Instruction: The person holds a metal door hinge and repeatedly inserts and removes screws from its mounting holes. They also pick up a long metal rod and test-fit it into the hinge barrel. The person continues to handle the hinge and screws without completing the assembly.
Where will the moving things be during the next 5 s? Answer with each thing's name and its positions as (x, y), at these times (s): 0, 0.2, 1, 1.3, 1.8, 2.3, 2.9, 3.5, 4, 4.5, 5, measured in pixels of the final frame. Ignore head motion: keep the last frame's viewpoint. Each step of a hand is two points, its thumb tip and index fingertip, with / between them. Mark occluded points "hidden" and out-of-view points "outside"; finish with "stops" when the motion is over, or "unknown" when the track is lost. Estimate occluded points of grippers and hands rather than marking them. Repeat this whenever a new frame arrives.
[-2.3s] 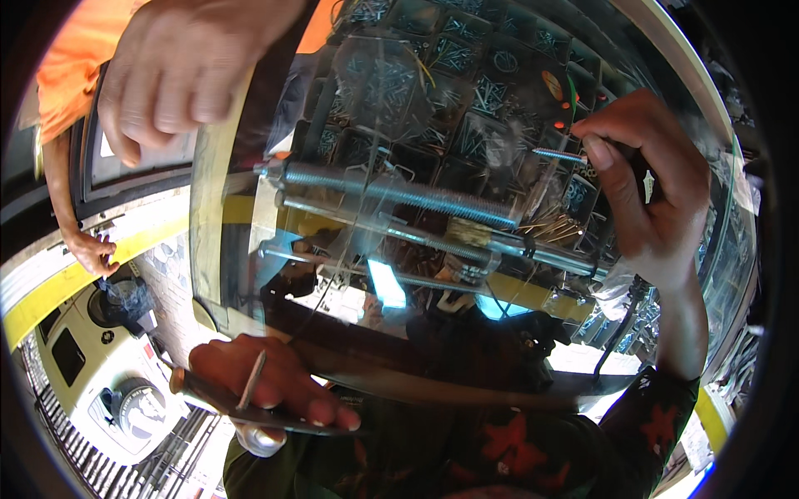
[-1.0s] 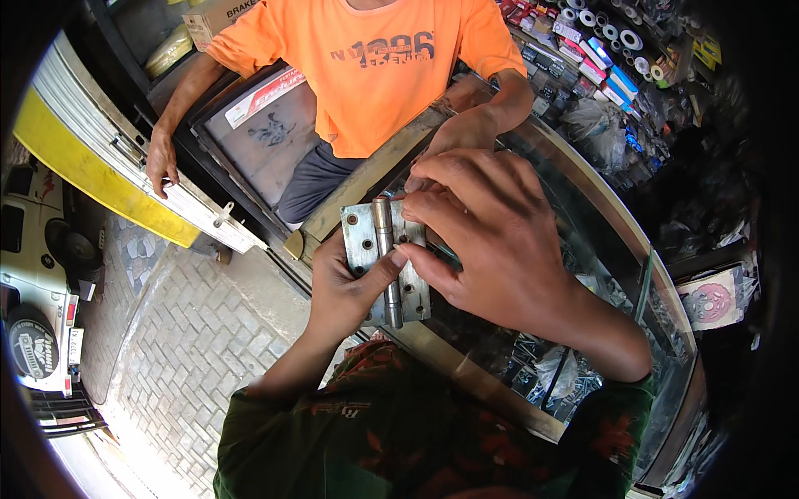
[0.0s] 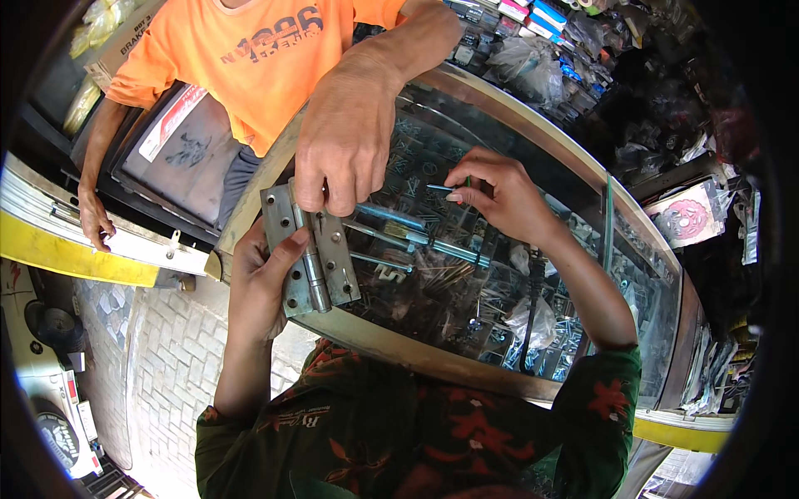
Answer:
metal door hinge: (310, 249) (313, 252) (392, 245) (391, 245) (385, 245) (385, 248) (381, 253) (299, 258) (274, 275) stops
silver screw: (439, 188) (444, 184) (431, 241) (415, 239) (411, 242) (415, 237) (411, 253) (326, 249) (294, 277) (290, 275) (292, 270)
left hand: (301, 229)/(305, 217) (307, 229)/(310, 212) (392, 233)/(398, 213) (390, 234)/(395, 211) (392, 245)/(387, 210) (386, 245)/(384, 210) (395, 262)/(384, 222) (308, 243)/(282, 207) (288, 263)/(248, 197) (275, 273)/(262, 246) (290, 257)/(243, 202)
right hand: (456, 197)/(453, 181) (461, 187)/(459, 179) (443, 239)/(437, 228) (436, 245)/(416, 217) (427, 254)/(414, 206) (426, 240)/(421, 209) (417, 251)/(415, 241) (501, 154)/(493, 150) (503, 158)/(502, 163) (502, 158)/(500, 165) (498, 150)/(493, 148)

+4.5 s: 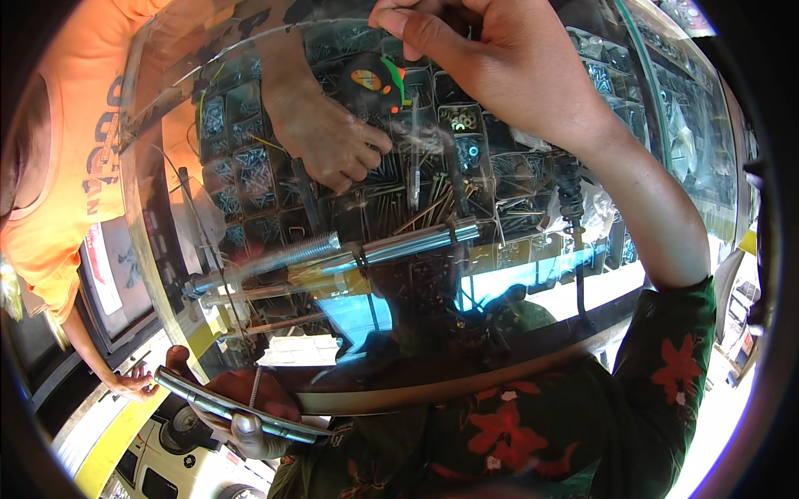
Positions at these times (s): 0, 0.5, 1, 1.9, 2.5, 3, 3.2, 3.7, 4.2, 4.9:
metal door hinge: (240, 407) (240, 394) (234, 367) (236, 369) (244, 354) (246, 360) (246, 360) (246, 358) (247, 370) (253, 380)
silver screw: (255, 387) (255, 370) (243, 341) (244, 344) hidden hidden hidden hidden (260, 348) (268, 356)
silver screw: hidden hidden hidden hidden hidden (286, 75) (286, 75) (277, 93) (272, 107) (278, 107)
left hand: (238, 413)/(215, 379) (233, 397)/(176, 336) (218, 363)/(168, 316) (220, 368)/(167, 318) (222, 361)/(175, 310) (241, 358)/(188, 314) (243, 355)/(194, 312) (236, 358)/(182, 310) (230, 374)/(172, 331) (238, 382)/(183, 327)
right hand: (395, 23)/(403, 34) (381, 11)/(374, 11) (389, 19)/(380, 21) outside outside (386, 52)/(358, 28) (321, 91)/(301, 43) (313, 83)/(317, 66) (314, 90)/(323, 80) (486, 166)/(430, 179)

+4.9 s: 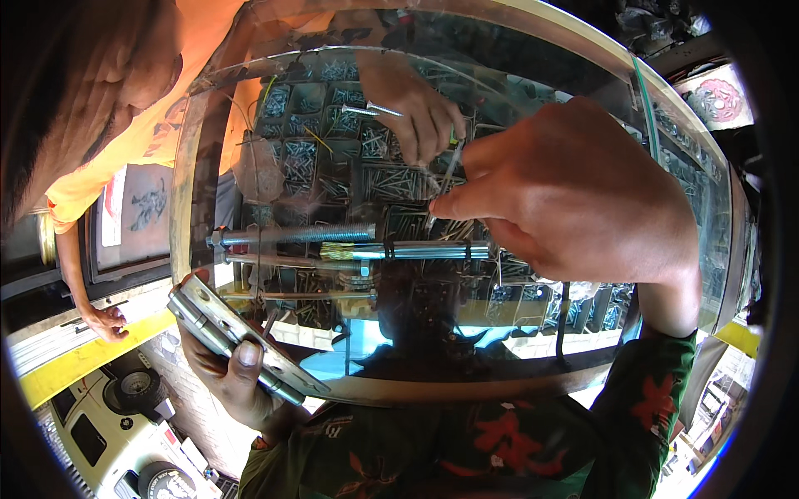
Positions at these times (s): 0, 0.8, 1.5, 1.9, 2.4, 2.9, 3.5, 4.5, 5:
right hand: (506, 202)/(461, 201) (523, 199)/(477, 196) (521, 198)/(478, 196) (540, 195)/(498, 195) (540, 193)/(504, 196) (548, 191)/(511, 195) (545, 188)/(506, 190) (540, 189)/(506, 192) (537, 179)/(506, 183)

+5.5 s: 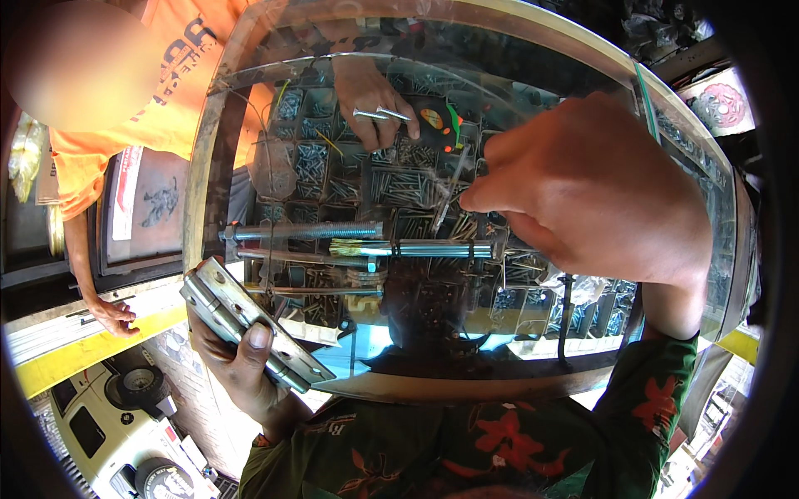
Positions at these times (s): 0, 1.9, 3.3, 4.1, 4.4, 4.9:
metal door hinge: (256, 327) (253, 345) (263, 342) (266, 338) stops
silver screw: hidden (278, 339) (294, 340) (297, 332) hidden hidden
left hand: (249, 317)/(197, 265) (246, 348)/(214, 252) (266, 349)/(196, 243) (276, 340)/(204, 237) (277, 334)/(206, 233) (274, 333)/(206, 232)
right hand: (533, 197)/(500, 197) (321, 332)/(324, 322) (509, 192)/(479, 188) (521, 233)/(482, 219) (502, 208)/(473, 201) (432, 112)/(424, 101)

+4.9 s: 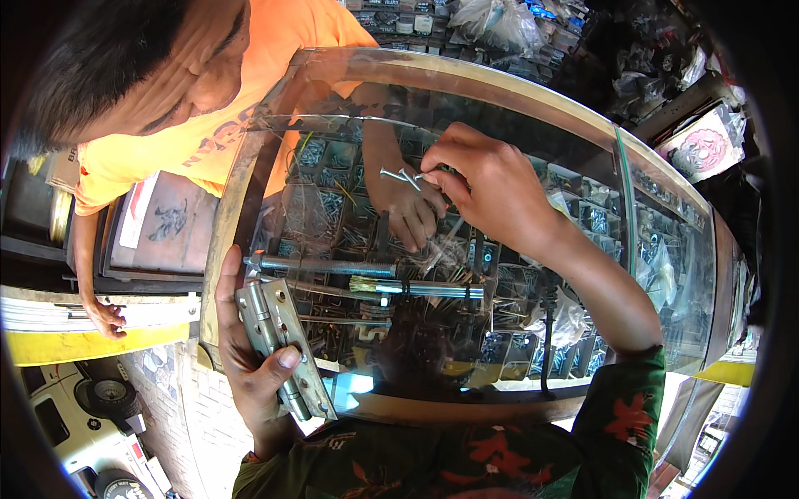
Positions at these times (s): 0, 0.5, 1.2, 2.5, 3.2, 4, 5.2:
metal door hinge: (285, 351) (285, 349) (279, 355) (282, 346) (286, 342) (309, 327) (311, 327)
silver screw: hidden hidden (308, 351) hidden hidden (311, 292) (331, 309)
long silver screw: hidden hidden hidden hidden (452, 204) (385, 314) (341, 339)
left hand: (301, 346)/(233, 254) (299, 346)/(229, 252) (296, 350)/(225, 259) (294, 341)/(220, 250) (299, 341)/(227, 249) (297, 311)/(247, 239) (293, 309)/(246, 240)
right hand: (440, 176)/(436, 166) (424, 174)/(431, 171) (486, 246)/(464, 241) (576, 120)/(556, 108) (527, 192)/(508, 183) (415, 294)/(411, 289) (371, 336)/(345, 309)

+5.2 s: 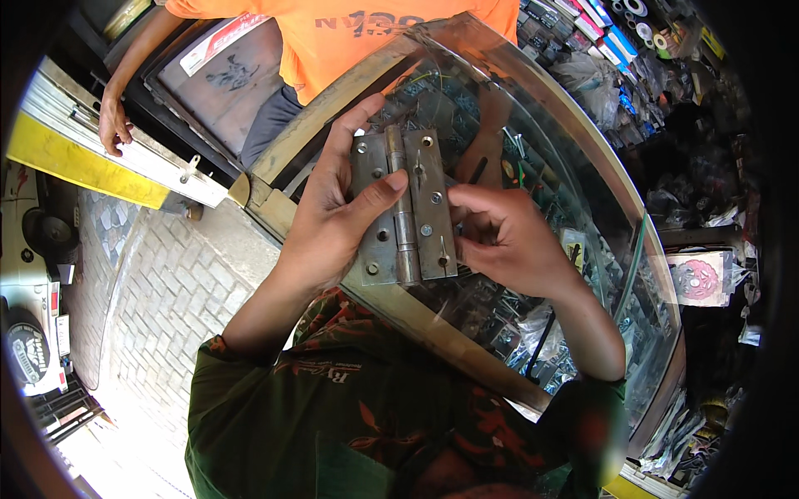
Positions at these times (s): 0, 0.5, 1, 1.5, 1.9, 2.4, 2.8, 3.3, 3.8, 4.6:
metal door hinge: (402, 206) (378, 164) (348, 163) (348, 170) (373, 190) (420, 206) (433, 205) (429, 200) (423, 204) (414, 211)
silver screw: (436, 197) (403, 143) (377, 164) (377, 170) (394, 174) hidden hidden hidden hidden (445, 184)
long silver screw: (426, 230) (384, 171) (354, 199) (394, 229) (372, 205) (454, 243) (457, 241) (461, 239) (461, 237) (530, 200)
left hand: (409, 176)/(385, 102) (391, 143)/(374, 85) (362, 160)/(377, 102) (353, 173)/(370, 99) (396, 180)/(367, 97) (450, 200)/(402, 95) (448, 182)/(409, 95) (447, 174)/(412, 97) unknown
right hand: (440, 246)/(430, 210) (433, 222)/(437, 136) (438, 201)/(423, 169) (421, 251)/(406, 242) (460, 200)/(459, 200) (474, 242)/(467, 225) (492, 240)/(475, 234) (475, 240)/(474, 229) (473, 241)/(477, 228) (550, 178)/(549, 169)

